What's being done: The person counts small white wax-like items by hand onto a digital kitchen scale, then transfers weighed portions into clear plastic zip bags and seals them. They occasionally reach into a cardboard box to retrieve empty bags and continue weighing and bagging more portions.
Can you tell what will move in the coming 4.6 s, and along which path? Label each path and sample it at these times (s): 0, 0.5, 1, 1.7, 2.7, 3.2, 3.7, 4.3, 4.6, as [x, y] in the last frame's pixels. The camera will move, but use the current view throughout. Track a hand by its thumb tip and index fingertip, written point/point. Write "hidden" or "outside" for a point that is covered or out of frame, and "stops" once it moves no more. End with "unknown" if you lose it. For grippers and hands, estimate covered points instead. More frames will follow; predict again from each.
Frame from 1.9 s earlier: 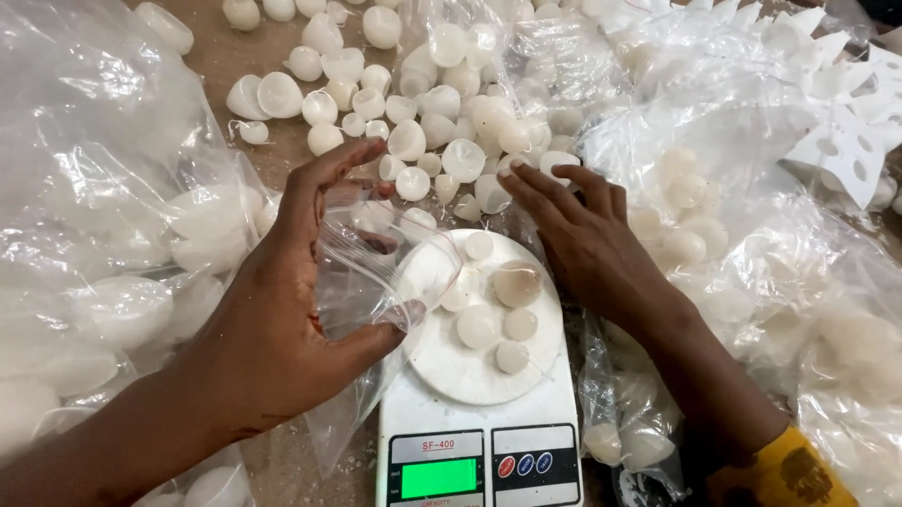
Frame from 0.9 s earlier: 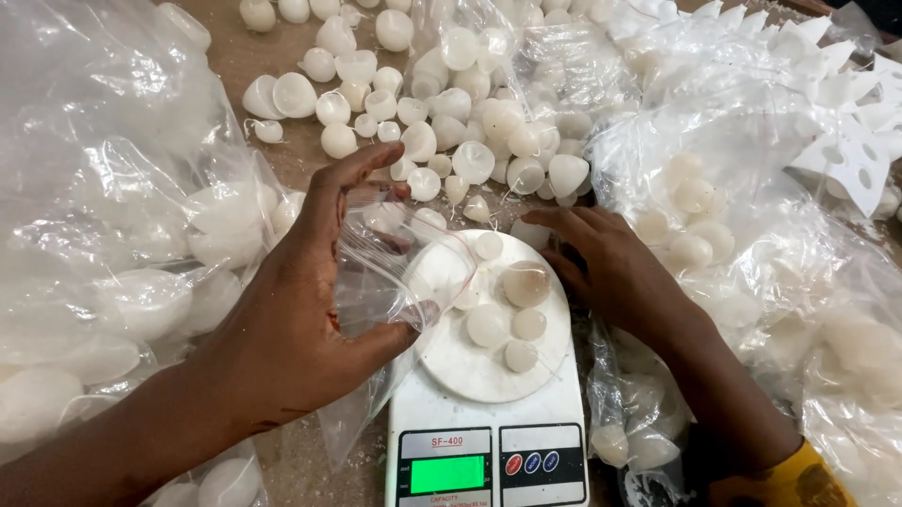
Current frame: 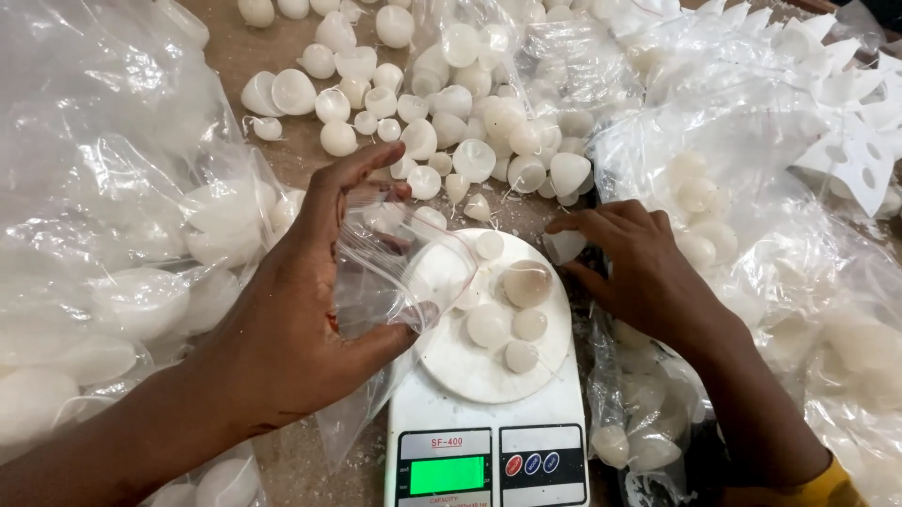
large white wax cup: [564, 246] [585, 304] [533, 293] [525, 286] stops
large white wax cup: [569, 172] [569, 172] [569, 172] [569, 172] [566, 207] [564, 226] [591, 282] [538, 331] [532, 331]
translucent white wax cup: [526, 173] [526, 173] [526, 173] [526, 173] [530, 177] [531, 211] [547, 242] stops
right hand: [567, 275]/[558, 232] [585, 343]/[547, 292] [549, 335]/[532, 299] [604, 283]/[554, 259] [545, 224]/[537, 174] [536, 245]/[539, 202] [619, 301]/[629, 239] [552, 371]/[558, 308] [587, 324]/[608, 302]

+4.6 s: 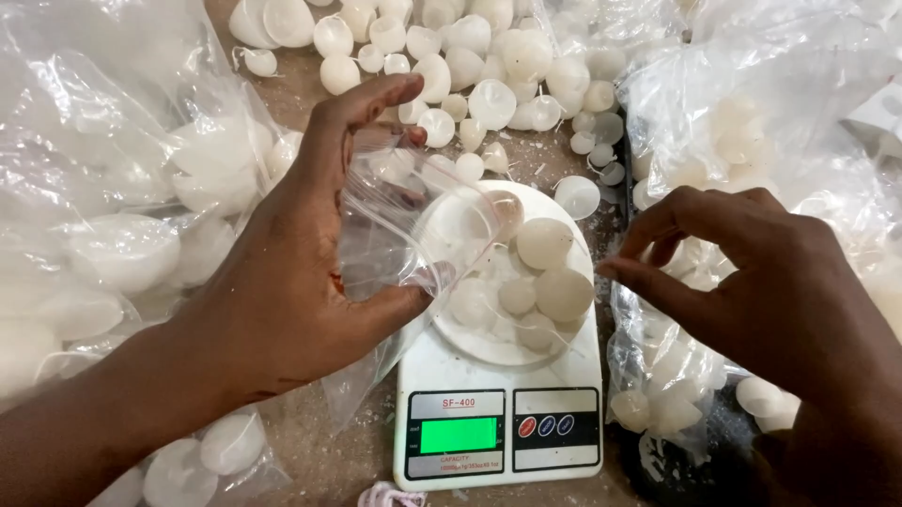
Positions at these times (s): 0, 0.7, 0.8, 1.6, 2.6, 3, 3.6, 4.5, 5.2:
clear zip bag: [402, 256] [402, 255] [400, 252] [412, 248] [396, 246] [394, 248] [393, 250] [418, 269] [432, 289]
large white wax cup: [564, 294] [564, 294] [564, 294] [564, 294] [564, 294] [564, 294] [564, 294] [564, 294] [596, 285]
left hand: [431, 289]/[414, 84] [434, 290]/[413, 89] [434, 285]/[411, 85] [441, 288]/[422, 86] [428, 283]/[410, 78] [429, 284]/[409, 80] [426, 286]/[413, 77] [444, 322]/[432, 87] [464, 359]/[458, 98]
right hand: [613, 286]/[638, 264] [631, 212]/[633, 208] [629, 211]/[637, 201] [649, 191]/[658, 173] [603, 189]/[575, 154] [600, 192]/[577, 162] [602, 198]/[583, 156] [639, 234]/[618, 242] [593, 348]/[593, 274]

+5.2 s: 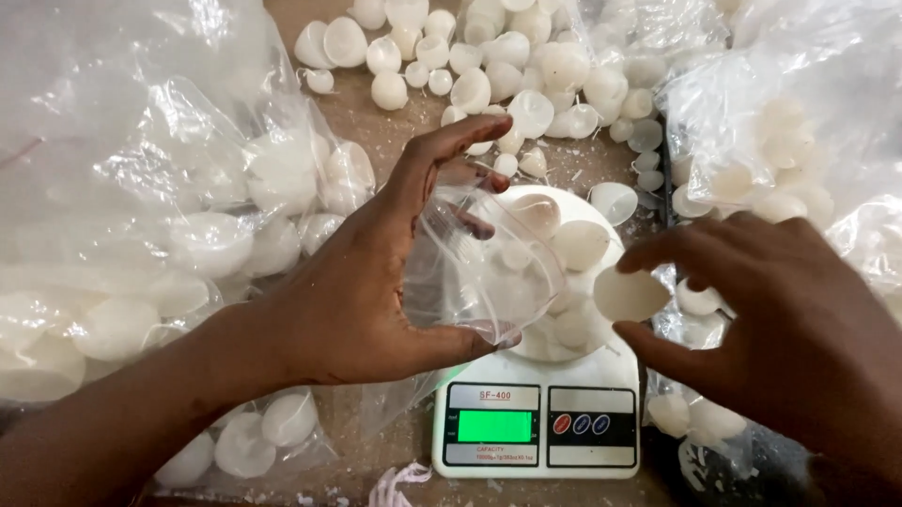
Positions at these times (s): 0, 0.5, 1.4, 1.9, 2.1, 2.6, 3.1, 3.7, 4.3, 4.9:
clear zip bag: [472, 289] [477, 316] [492, 310] [493, 307] [494, 305] [493, 305] [485, 305] [491, 305] [498, 312] [495, 315]
large white wax cup: [630, 293] [505, 305] hidden hidden hidden hidden hidden hidden hidden hidden
small white wax cup: [571, 330] [592, 311] [622, 284] hidden hidden hidden hidden hidden hidden hidden
left hand: [500, 355]/[498, 118] [484, 387]/[540, 161] [480, 378]/[532, 164] [484, 371]/[532, 153] [485, 371]/[531, 149] [487, 373]/[539, 155] [487, 375]/[532, 154] [486, 377]/[540, 156] stops
right hand: [627, 356]/[628, 283] [522, 363]/[560, 297] [624, 343]/[641, 288] [578, 330]/[569, 279] [591, 337]/[594, 298] [608, 291]/[608, 253] [584, 338]/[587, 303] [615, 310]/[649, 249] [562, 305]/[533, 235] [581, 329]/[539, 263]

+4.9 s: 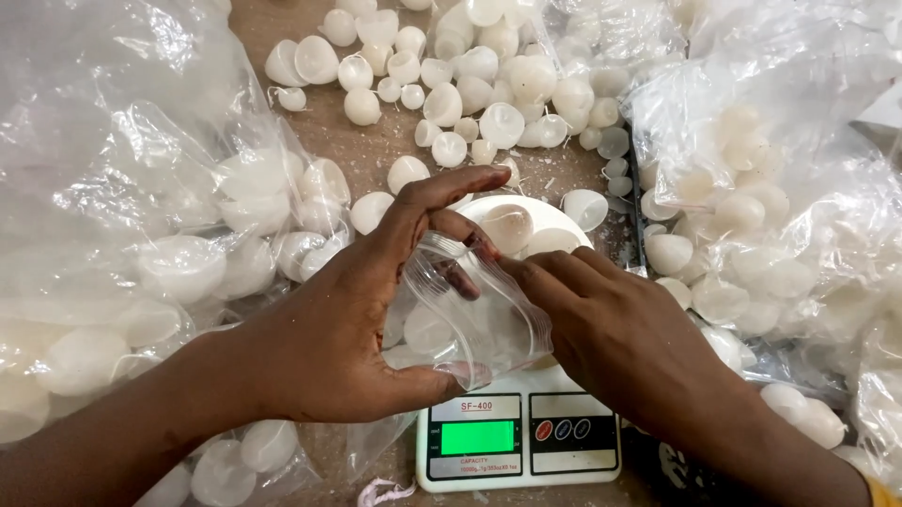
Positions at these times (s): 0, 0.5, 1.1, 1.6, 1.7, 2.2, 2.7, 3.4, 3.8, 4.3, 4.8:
clear zip bag: [462, 324] [464, 319] [463, 324] [462, 326] [461, 326] [469, 326] [463, 326] [436, 358] [443, 362] [505, 309] [482, 379]
brownish wax cup: [506, 228] [506, 228] [506, 228] [506, 228] [506, 228] [554, 242] hidden hidden hidden hidden hidden
left hand: [456, 388]/[498, 171] [462, 391]/[501, 172] [458, 390]/[504, 172] [470, 388]/[506, 173] [473, 392]/[507, 182] [476, 395]/[511, 184] [476, 399]/[509, 185] [418, 225]/[507, 226] [458, 272]/[483, 224] [385, 253]/[385, 182] outside
right hand: [555, 333]/[511, 269] [560, 294]/[568, 251] [546, 294]/[542, 198] [541, 316]/[567, 281] [561, 260]/[574, 220] [553, 283]/[555, 236] [549, 330]/[565, 296] [516, 463]/[510, 417] [539, 435]/[545, 408] [680, 326]/[681, 324] [685, 227]/[675, 220]

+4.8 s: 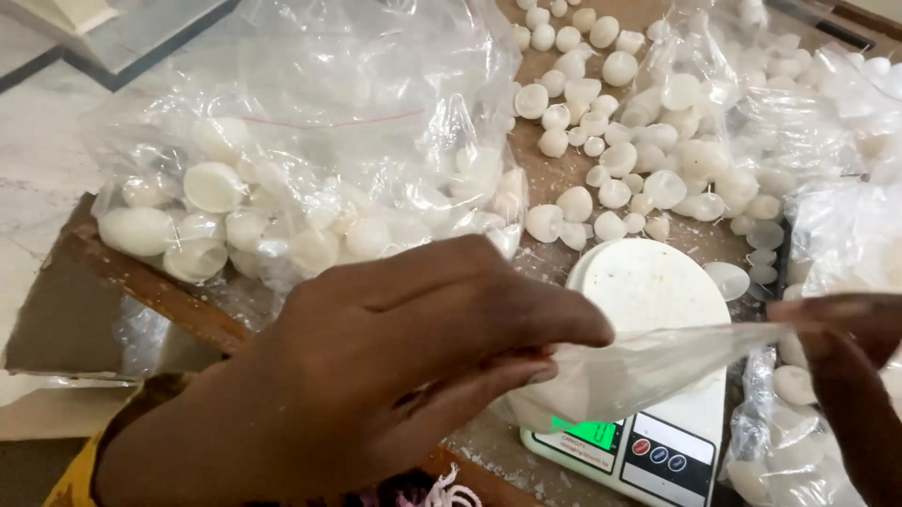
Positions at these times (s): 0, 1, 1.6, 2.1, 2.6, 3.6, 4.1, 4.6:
clear zip bag: [620, 373] [447, 309] [556, 365] stops
clear plastic bag: hidden hidden hidden hidden hidden [144, 215] [234, 321] [826, 343]
left hand: [548, 380]/[585, 326] [419, 271]/[415, 255] [159, 239]/[165, 224] [70, 210]/[83, 229] [213, 295]/[208, 293] [95, 202]/[98, 189] [202, 302]/[187, 272] [770, 379]/[824, 339]
right hand: [842, 319]/[832, 311] [482, 231]/[475, 216] [345, 248]/[288, 217] [219, 385]/[161, 366] [90, 343]/[56, 338] [305, 391]/[291, 379] [556, 451]/[513, 429] [787, 450]/[791, 403]

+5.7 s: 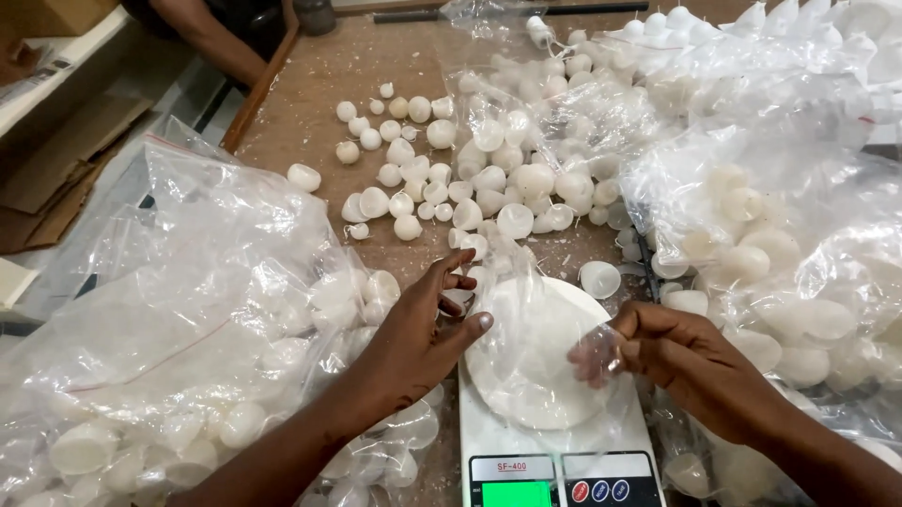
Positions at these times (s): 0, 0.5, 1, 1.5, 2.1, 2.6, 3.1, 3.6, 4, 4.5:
clear plastic bag: [543, 338] [549, 299] [560, 289] [563, 274] [566, 283] [567, 309] [527, 299] [521, 301] [552, 253] [496, 263]
left hand: [489, 317]/[472, 255] [465, 293]/[447, 243] [459, 302]/[448, 266] [427, 278]/[435, 263] [436, 266]/[442, 247] [462, 297]/[438, 256] [433, 270]/[436, 238] [401, 250]/[404, 230] [412, 263]/[380, 196] [536, 416]/[543, 387]
right hand: [632, 336]/[616, 350] [668, 280]/[642, 286] [698, 267]/[675, 269] [689, 297]/[684, 268] [658, 304]/[636, 312] [686, 310]/[652, 306] [632, 370]/[631, 263] [634, 378]/[624, 269] [635, 345]/[653, 253] [609, 395]/[544, 352]

